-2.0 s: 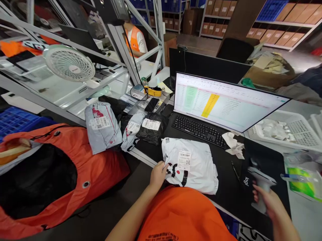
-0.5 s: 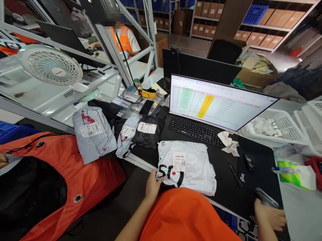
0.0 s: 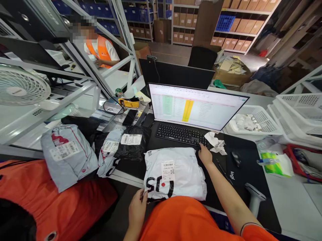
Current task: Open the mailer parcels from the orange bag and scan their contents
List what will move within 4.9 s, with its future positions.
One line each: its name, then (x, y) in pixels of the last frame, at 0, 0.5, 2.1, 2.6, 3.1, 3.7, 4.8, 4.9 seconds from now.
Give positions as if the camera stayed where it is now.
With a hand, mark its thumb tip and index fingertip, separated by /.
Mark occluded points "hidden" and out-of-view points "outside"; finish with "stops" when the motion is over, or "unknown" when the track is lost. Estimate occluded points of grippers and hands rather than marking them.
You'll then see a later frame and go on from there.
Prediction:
white mailer with black lettering: (175, 173) (176, 173) (182, 173) (189, 174) (189, 175) (184, 173) (178, 172) (177, 173)
slim black utility knife: (222, 169) (222, 169) (230, 172) (202, 202) (238, 181) (229, 183) stops
left hand: (147, 192)/(146, 191) (149, 191)/(147, 189) (167, 178)/(168, 182) (183, 168)/(180, 164) (176, 164)/(173, 159) (160, 168)/(159, 166) (150, 144)/(153, 142) (147, 143)/(150, 141)
right hand: (201, 151)/(200, 144) (211, 163)/(210, 156) (226, 178)/(225, 175) (217, 206)/(203, 193) (244, 190)/(242, 180) (188, 190)/(189, 179) (205, 200)/(206, 207) (206, 200)/(207, 208)

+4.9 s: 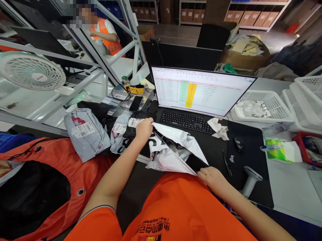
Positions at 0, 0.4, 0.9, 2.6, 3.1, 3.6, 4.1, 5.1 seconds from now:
white mailer with black lettering: (176, 150) (172, 153) (163, 156) (160, 157) (159, 160) (158, 151) (153, 162) (153, 162)
yellow garment in frosted bag: hidden hidden hidden hidden (239, 112) (230, 142) (172, 143) (155, 145)
bagged cream garment printed 'beauty': hidden hidden hidden hidden hidden hidden (163, 165) (173, 150)
left hand: (150, 124)/(152, 122) (172, 163)/(174, 163) (162, 155)/(162, 152) (159, 154)/(157, 150) (141, 141)/(139, 148) (157, 150)/(154, 142) (166, 153)/(166, 149) (142, 148)/(141, 147)
right hand: (201, 173)/(201, 179) (191, 172)/(191, 178) (182, 168)/(175, 164) unknown

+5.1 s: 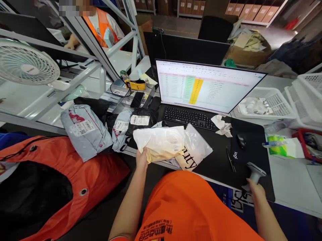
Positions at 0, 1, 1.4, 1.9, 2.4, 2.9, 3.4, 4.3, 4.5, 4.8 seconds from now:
gray handheld barcode scanner: (255, 174) (193, 154) (215, 156) (222, 160) (230, 162) (197, 155) (193, 155) (191, 155) (191, 153) (184, 144)
yellow garment in frosted bag: (160, 143) (157, 142) (154, 131) (134, 130) stops
bagged cream garment printed 'beauty': (192, 149) (192, 149) (192, 149) (190, 147) (191, 135) (160, 138) (159, 135) (155, 135) (154, 134) (154, 138)
left hand: (146, 146)/(145, 144) (144, 148)/(141, 145) (146, 138)/(139, 138) (195, 163)/(198, 156) (176, 139)/(178, 134) (144, 146)/(145, 142) (147, 146)/(149, 143) (146, 146)/(149, 145) (145, 148)/(148, 144) (145, 150)/(147, 146)
right hand: (246, 177)/(249, 179) (193, 165)/(193, 162) (210, 163)/(212, 162) (216, 169)/(215, 165) (221, 169)/(220, 171) (195, 162)/(196, 160) (192, 164)/(195, 164) (191, 165)/(193, 165) (190, 163)/(193, 163) (185, 153)/(184, 153)

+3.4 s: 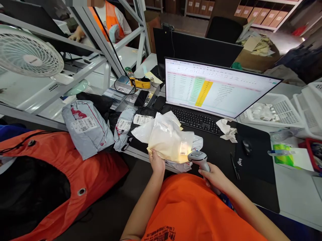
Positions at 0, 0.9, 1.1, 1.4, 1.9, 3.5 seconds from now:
gray handheld barcode scanner: (200, 161) (198, 161) (199, 159) (192, 149) (196, 156) (221, 160)
bagged cream garment printed 'beauty': (170, 141) (169, 141) (167, 141) (163, 142) (157, 147) (169, 153)
left hand: (151, 148)/(152, 144) (150, 149)/(152, 147) (149, 150)/(152, 146) (148, 152)/(150, 147) (154, 156)/(153, 154) (159, 160)/(154, 158)
right hand: (198, 171)/(200, 170) (196, 171)/(198, 171) (196, 170)/(199, 169) (190, 158)/(189, 157) (195, 162)/(195, 161) (217, 163)/(220, 163)

